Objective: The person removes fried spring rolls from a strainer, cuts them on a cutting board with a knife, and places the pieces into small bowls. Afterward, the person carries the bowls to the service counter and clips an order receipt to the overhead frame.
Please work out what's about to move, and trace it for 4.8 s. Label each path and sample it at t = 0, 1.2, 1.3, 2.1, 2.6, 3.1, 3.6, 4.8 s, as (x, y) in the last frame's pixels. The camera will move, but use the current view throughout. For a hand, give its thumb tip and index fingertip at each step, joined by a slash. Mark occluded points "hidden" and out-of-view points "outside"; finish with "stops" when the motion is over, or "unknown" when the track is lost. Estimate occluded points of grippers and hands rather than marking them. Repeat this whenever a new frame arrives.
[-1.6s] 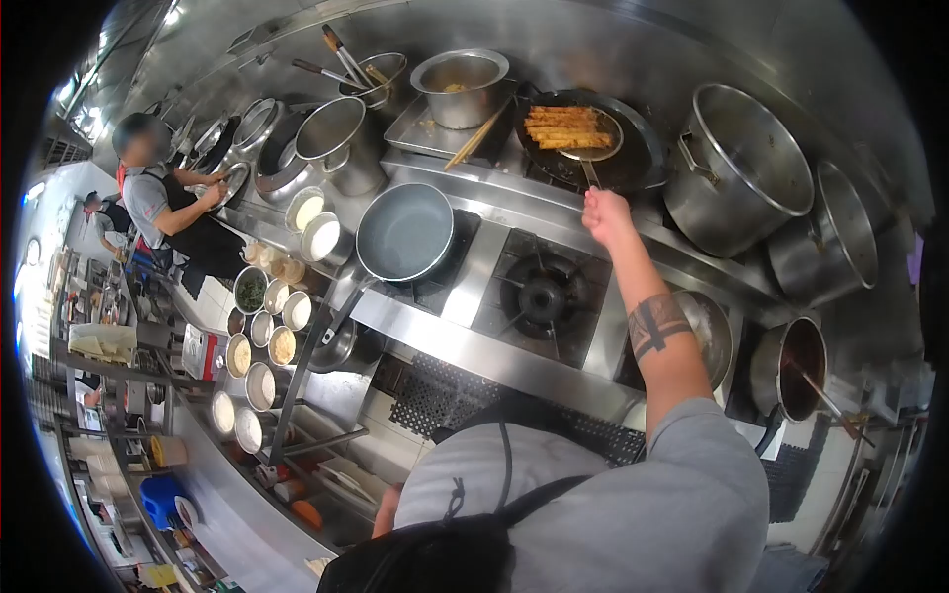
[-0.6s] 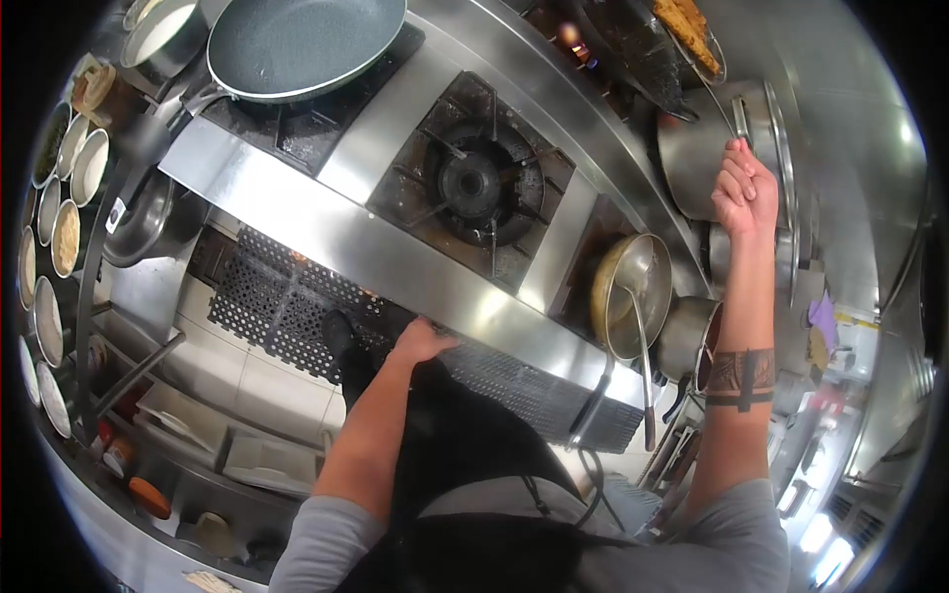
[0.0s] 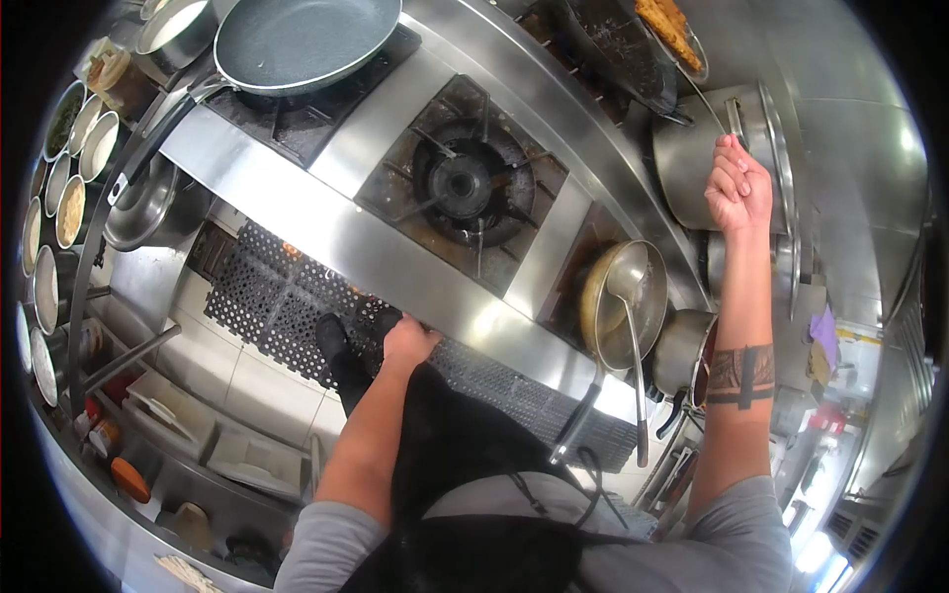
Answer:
long-handled mesh strainer: (685, 59) (689, 49) (708, 56) (750, 53) (829, 59) (805, 37) (725, 38) hidden
bunch of fried spring rolls: (669, 30) (711, 28) (737, 35) (779, 26) hidden outside outside outside
steel mixing bowl: hidden outside outside (176, 373) outside outside outside outside
left hand: (437, 333)/(418, 325) outside outside (209, 482)/(188, 442) outside outside outside outside
right hand: (734, 138)/(730, 139) (690, 106)/(699, 122) (701, 110)/(710, 130) (734, 139)/(731, 148) (811, 162)/(805, 173) (774, 149)/(761, 157) (707, 139)/(698, 149) (256, 405)/(242, 368)

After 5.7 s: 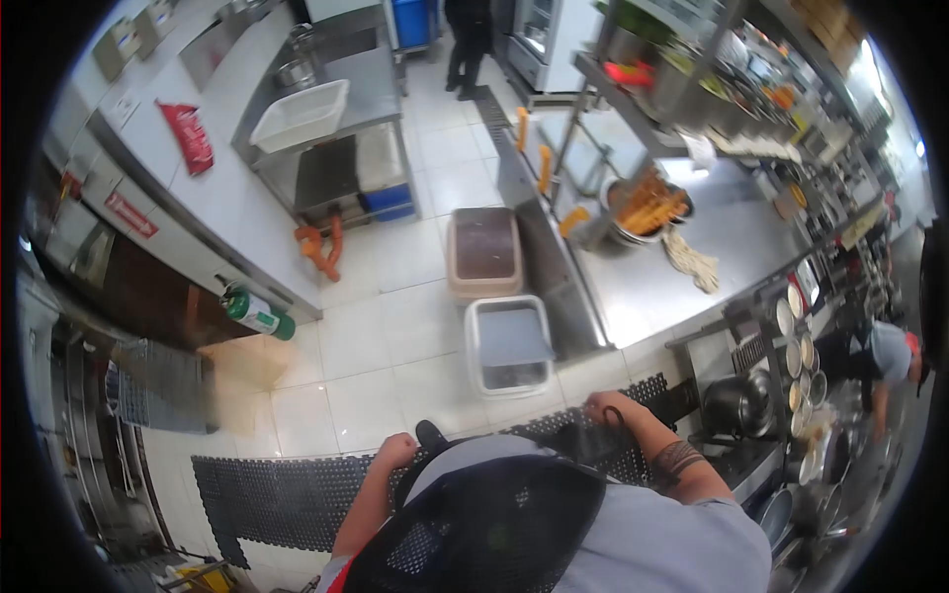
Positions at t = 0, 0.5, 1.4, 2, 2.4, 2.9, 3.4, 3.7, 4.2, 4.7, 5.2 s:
white square bowl: hidden hidden hidden hidden hidden hidden hidden hidden (648, 105) (679, 167) (681, 168)
left hand: (414, 443)/(412, 446) (344, 385)/(345, 387) (399, 158)/(400, 162) (496, 126)/(490, 129) (550, 147)/(549, 153) (569, 185)/(580, 191) (576, 182)/(585, 188) (576, 148)/(575, 151) (647, 99)/(642, 96) (675, 151)/(669, 148) (604, 104)/(604, 110)
right hand: (587, 411)/(590, 405) (603, 191)/(637, 186) (639, 218)/(647, 222) (635, 236)/(650, 251) (500, 162)/(498, 169) (436, 91)/(433, 97) (456, 115)/(451, 120) (505, 123)/(499, 129) (558, 174)/(559, 175) (559, 180)/(561, 181) (576, 121)/(570, 116)

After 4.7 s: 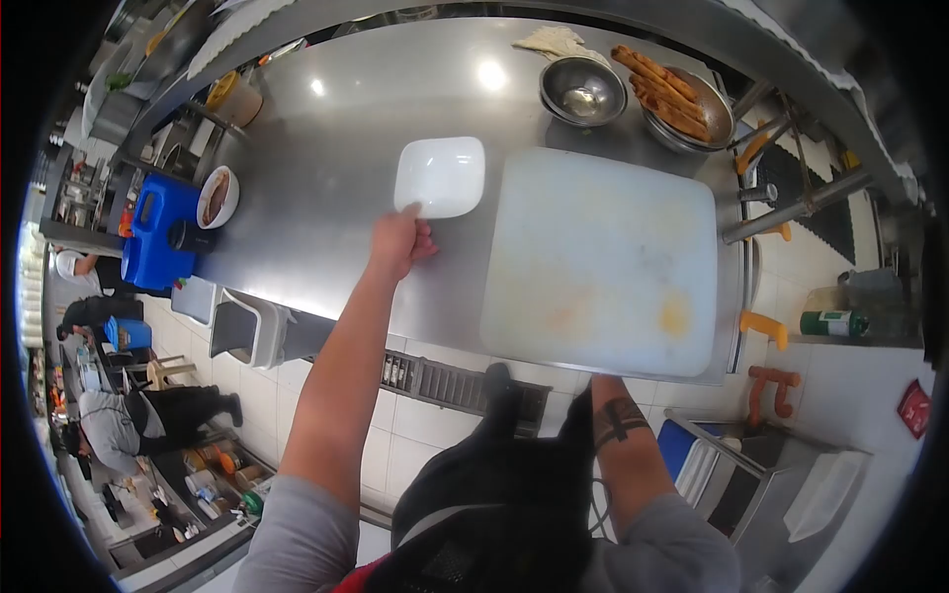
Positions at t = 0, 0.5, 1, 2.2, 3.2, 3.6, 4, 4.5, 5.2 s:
white square bowl: (440, 176) (444, 167) (444, 167) (276, 227) (521, 390) (867, 398) (880, 373) (889, 300) (901, 206)
white square bowl: hidden (509, 399) (391, 301) (430, 254) (430, 254) (430, 254) hidden hidden hidden
white square bowl: hidden hidden hidden (511, 388) (459, 162) (459, 162) (459, 162) hidden hidden
left hand: (417, 207)/(423, 224) (455, 426)/(449, 420) (373, 331)/(380, 327) (258, 262)/(259, 257) (468, 397)/(469, 389) (852, 366)/(853, 354) (872, 367)/(873, 351) (902, 263)/(897, 261) (835, 167)/(830, 166)
right hand: (608, 319)/(600, 320) (540, 411)/(541, 427) (505, 382)/(506, 391) (536, 391)/(540, 405) (631, 265)/(619, 291) (871, 451)/(880, 406) (891, 399)/(895, 369) (896, 318)/(893, 308) (906, 218)/(903, 214)

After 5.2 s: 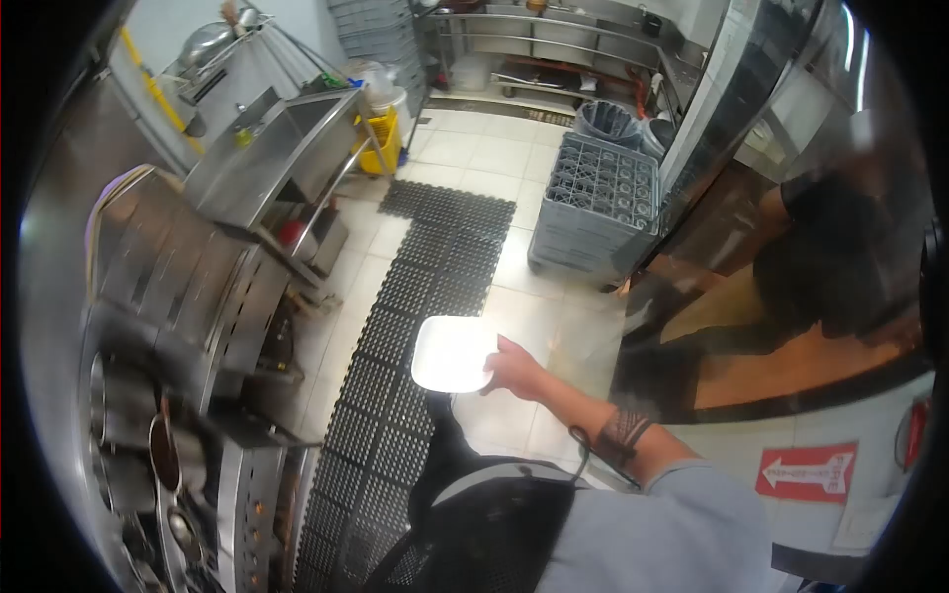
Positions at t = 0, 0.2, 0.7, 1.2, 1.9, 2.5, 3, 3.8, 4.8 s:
white square bowl: (454, 354) (453, 266) (531, 140) (597, 85) (681, 83) (696, 82) (696, 82) hidden hidden
left hand: (398, 531)/(398, 536) (377, 452)/(376, 458) (360, 138)/(362, 138) (416, 150)/(414, 153) (496, 56)/(493, 60) (506, 59)/(505, 61) (499, 87)/(495, 87) (520, 188)/(522, 194) (593, 504)/(594, 501)
right hand: (489, 367)/(474, 344) (475, 274)/(468, 261) (533, 141)/(540, 142) (593, 79)/(596, 83) (675, 76)/(674, 79) (651, 64)/(649, 64) (532, 110)/(532, 115) (358, 239)/(358, 237) (404, 561)/(403, 555)

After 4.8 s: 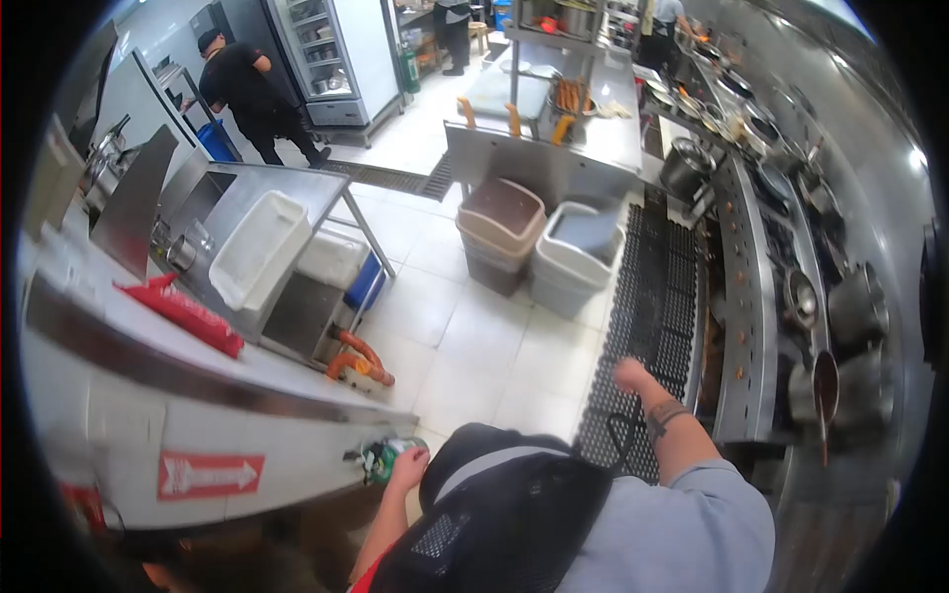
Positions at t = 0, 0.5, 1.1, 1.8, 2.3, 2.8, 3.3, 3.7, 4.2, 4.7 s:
yellow-handled knife: (466, 113) (466, 113) (466, 113) (453, 97) (459, 106) (477, 92) (479, 99) (482, 95) (508, 90) (508, 87)
left hand: (426, 453)/(424, 451) (371, 208)/(372, 210) (372, 128)/(372, 132) (508, 62)/(514, 63) (573, 83)/(578, 88) (565, 74)/(562, 79) (563, 78)/(564, 84) (550, 72)/(563, 71) (551, 77)/(563, 79) (545, 82)/(557, 82)
right hand: (614, 380)/(614, 388) (500, 190)/(500, 197) (482, 116)/(473, 123) (437, 86)/(452, 94) (438, 95)/(450, 102) (461, 79)/(470, 89) (464, 86)/(472, 98) (472, 83)/(477, 95) (501, 80)/(504, 90) (503, 76)/(508, 89)

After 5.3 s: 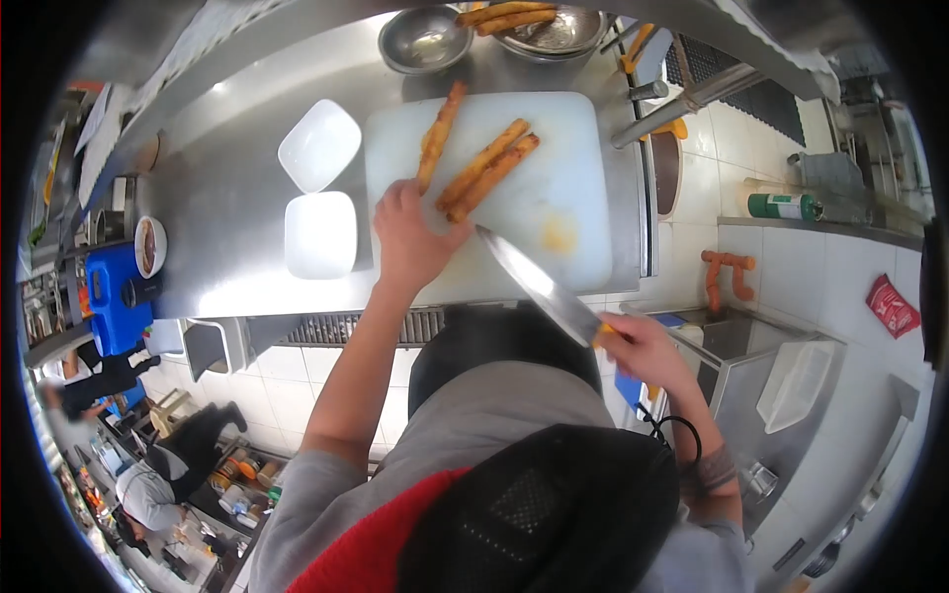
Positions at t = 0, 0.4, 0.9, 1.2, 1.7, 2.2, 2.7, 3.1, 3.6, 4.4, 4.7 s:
bunch of fried spring rolls: (477, 160) (480, 166) (510, 174) (484, 201) (501, 219) (490, 224) (503, 221) (499, 226) (489, 224) (498, 211) (487, 219)
yellow-handled knife: (564, 305) (616, 282) (594, 201) (552, 201) (573, 243) (564, 234) (576, 244) (568, 274) (510, 261) (492, 210) (496, 215)
left hand: (460, 217)/(420, 178) (479, 146)/(436, 110) (497, 215)/(490, 153) (463, 245)/(439, 176) (488, 254)/(493, 190) (417, 226)/(417, 209) (478, 212)/(484, 201) (474, 213)/(479, 207) (416, 166)/(423, 154) (473, 246)/(478, 204) (442, 240)/(431, 199)
right hand: (606, 336)/(594, 320) (637, 323)/(629, 309) (604, 250)/(613, 224) (570, 259)/(576, 230) (581, 292)/(593, 296) (571, 285)/(581, 286) (577, 300)/(587, 304) (560, 332)/(570, 342) (521, 324)/(531, 330) (509, 269)/(512, 263) (511, 285)/(520, 284)

